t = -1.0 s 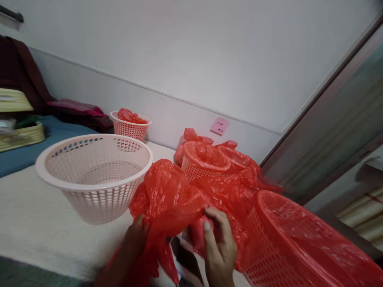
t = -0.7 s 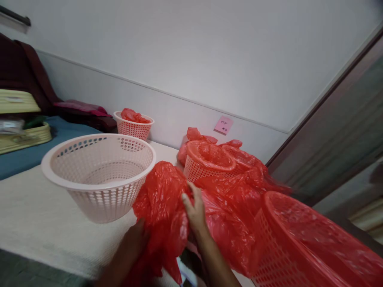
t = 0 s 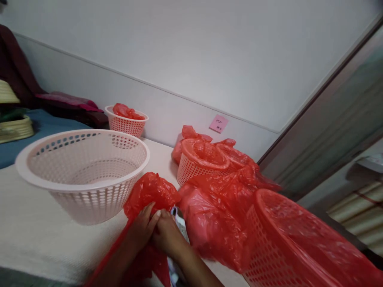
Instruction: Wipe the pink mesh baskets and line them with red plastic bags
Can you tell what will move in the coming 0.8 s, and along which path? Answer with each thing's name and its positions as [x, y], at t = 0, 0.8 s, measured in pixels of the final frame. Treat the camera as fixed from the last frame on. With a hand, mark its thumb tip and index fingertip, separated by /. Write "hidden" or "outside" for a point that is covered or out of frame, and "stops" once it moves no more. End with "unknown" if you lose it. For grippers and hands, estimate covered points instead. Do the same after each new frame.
left hand: [156, 212]/[155, 203] [164, 213]/[163, 214]
right hand: [153, 230]/[149, 219] [232, 261]/[227, 260]

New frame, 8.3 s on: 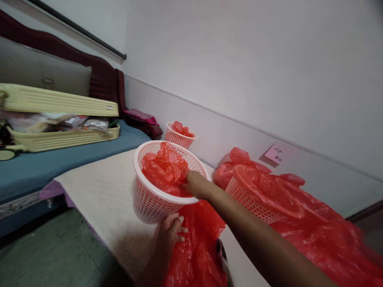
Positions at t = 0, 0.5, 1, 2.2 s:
pink mesh basket: [165, 187] [165, 187] [165, 187] [154, 149]
left hand: [182, 215]/[179, 213] [180, 213]/[178, 212] [180, 214]/[178, 213] [169, 209]/[167, 210]
right hand: [183, 186]/[182, 187] [192, 169]/[179, 152] [202, 202]/[191, 186] [166, 150]/[170, 148]

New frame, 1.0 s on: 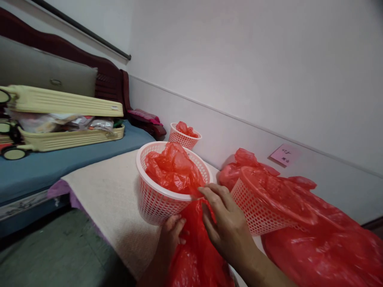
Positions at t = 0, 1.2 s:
pink mesh basket: [169, 187] [158, 150]
left hand: [185, 217]/[183, 215] [173, 211]/[171, 212]
right hand: [209, 207]/[198, 190] [170, 150]/[175, 149]

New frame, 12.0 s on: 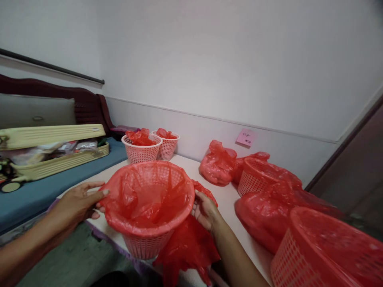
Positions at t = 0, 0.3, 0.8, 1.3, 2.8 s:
pink mesh basket: [148, 215] [150, 216] [155, 210] stops
red plastic liner bag: [148, 196] [152, 203] [162, 199] [154, 189] [209, 227]
left hand: [115, 190]/[108, 184] [128, 190]/[123, 186] [138, 199]/[145, 191] [142, 190]/[145, 188] unknown
right hand: [193, 190]/[191, 192] [187, 196]/[186, 195] [199, 178]/[201, 181] [143, 207]/[142, 192] [275, 284]/[261, 257]

